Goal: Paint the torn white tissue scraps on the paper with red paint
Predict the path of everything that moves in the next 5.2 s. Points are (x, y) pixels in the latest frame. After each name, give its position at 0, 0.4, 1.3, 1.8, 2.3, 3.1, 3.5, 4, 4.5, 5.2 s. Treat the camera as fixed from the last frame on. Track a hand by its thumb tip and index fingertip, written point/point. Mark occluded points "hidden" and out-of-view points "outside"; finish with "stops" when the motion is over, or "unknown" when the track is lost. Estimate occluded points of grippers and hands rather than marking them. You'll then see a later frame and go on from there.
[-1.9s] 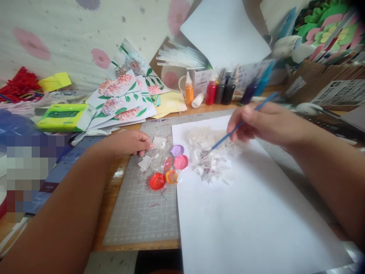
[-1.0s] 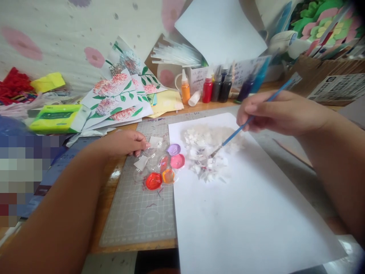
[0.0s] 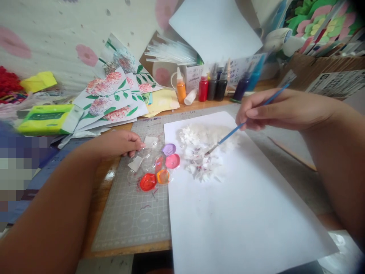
blue paintbrush: (248, 119) (271, 96) (279, 94) (246, 118) (206, 147) (199, 154) (208, 149) (206, 149) (203, 149) (199, 148)
clear plastic palette with colored paint wells: (156, 163) (155, 163) (156, 164) (160, 165) (163, 169) (160, 171) (165, 168) stops
left hand: (144, 147)/(135, 154) (143, 147)/(134, 154) (145, 148)/(135, 154) (147, 147)/(137, 156) (152, 150)/(141, 159) stops
right hand: (245, 115)/(246, 122) (266, 90)/(266, 96) (273, 86)/(269, 97) unknown

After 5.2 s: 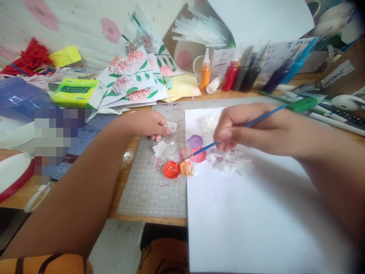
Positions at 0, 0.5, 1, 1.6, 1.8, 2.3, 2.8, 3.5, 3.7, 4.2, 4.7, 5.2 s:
blue paintbrush: (234, 133) (231, 131) (233, 127) (231, 127) (233, 123) (232, 124) (232, 125) (247, 117) (270, 108) (285, 94) (291, 90) (269, 102)
right hand: (216, 136)/(225, 143) (215, 133)/(223, 142) (219, 127)/(226, 137) (221, 126)/(226, 138) (218, 124)/(224, 138) (215, 127)/(224, 139) (216, 125)/(224, 138) (231, 113)/(238, 125) (262, 98)/(268, 109) (284, 80)/(284, 98) (290, 81)/(288, 95) (275, 91)/(272, 101)

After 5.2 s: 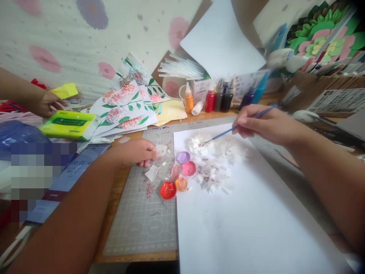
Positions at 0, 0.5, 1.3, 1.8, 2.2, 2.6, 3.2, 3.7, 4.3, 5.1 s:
blue paintbrush: (240, 126) (248, 120) (251, 115) (218, 147) (214, 153) (211, 160) (230, 134) (244, 122) (235, 127) (221, 148)
right hand: (240, 118)/(243, 124) (243, 116)/(246, 123) (250, 109)/(251, 118) (212, 147)/(220, 152) (204, 159)/(212, 164) (201, 166)/(209, 169) (228, 130)/(231, 138) (237, 124)/(241, 125) (239, 124)/(238, 127) (218, 143)/(214, 155)

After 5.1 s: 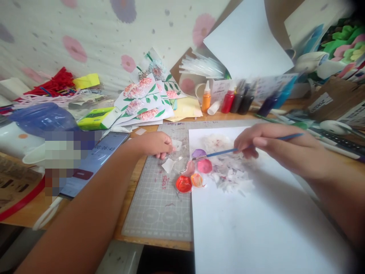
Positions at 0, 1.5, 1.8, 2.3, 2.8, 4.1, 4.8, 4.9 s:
blue paintbrush: (246, 148) (263, 138) (260, 143) (264, 144) (278, 138) (234, 155) (280, 137) (278, 138)
clear plastic palette with colored paint wells: (187, 166) (182, 164) stops
left hand: (176, 151)/(165, 155) (171, 152)/(161, 155) stops
right hand: (245, 142)/(237, 154) (270, 120)/(268, 133) (261, 132)/(263, 140) (270, 127)/(272, 136) (281, 122)/(284, 133) (234, 148)/(234, 160) (285, 116)/(287, 131) (282, 119)/(286, 132)

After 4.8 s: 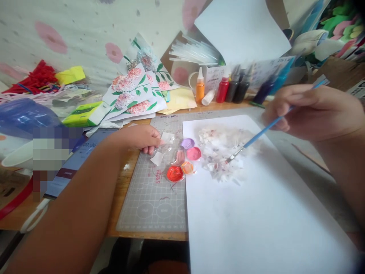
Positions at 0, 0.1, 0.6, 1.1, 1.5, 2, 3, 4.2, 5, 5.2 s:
blue paintbrush: (274, 123) (272, 124) (257, 127) (259, 123) (260, 126) (254, 128) (232, 140) (223, 147) (217, 136) (220, 133)
right hand: (279, 98)/(281, 115) (276, 103)/(280, 117) (266, 100)/(266, 114) (269, 93)/(271, 109) (273, 95)/(273, 112) (267, 98)/(266, 113) (237, 129)/(238, 138) (222, 143)/(223, 151) (216, 128)/(221, 141) (215, 126)/(222, 141)

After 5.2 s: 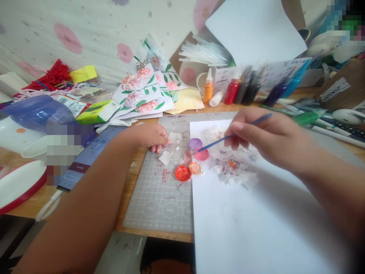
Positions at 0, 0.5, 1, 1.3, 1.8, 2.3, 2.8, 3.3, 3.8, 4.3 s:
blue paintbrush: (232, 135) (240, 130) (248, 133) (244, 139) (240, 144) (235, 148) (234, 134) (236, 145) (231, 143) (228, 138)
right hand: (227, 128)/(233, 143) (243, 114)/(245, 128) (244, 120)/(248, 135) (243, 126)/(244, 142) (242, 134)/(241, 147) (242, 136)/(241, 148) (240, 116)/(245, 125) (235, 143)/(236, 152) (229, 140)/(231, 151) (225, 135)/(228, 147)

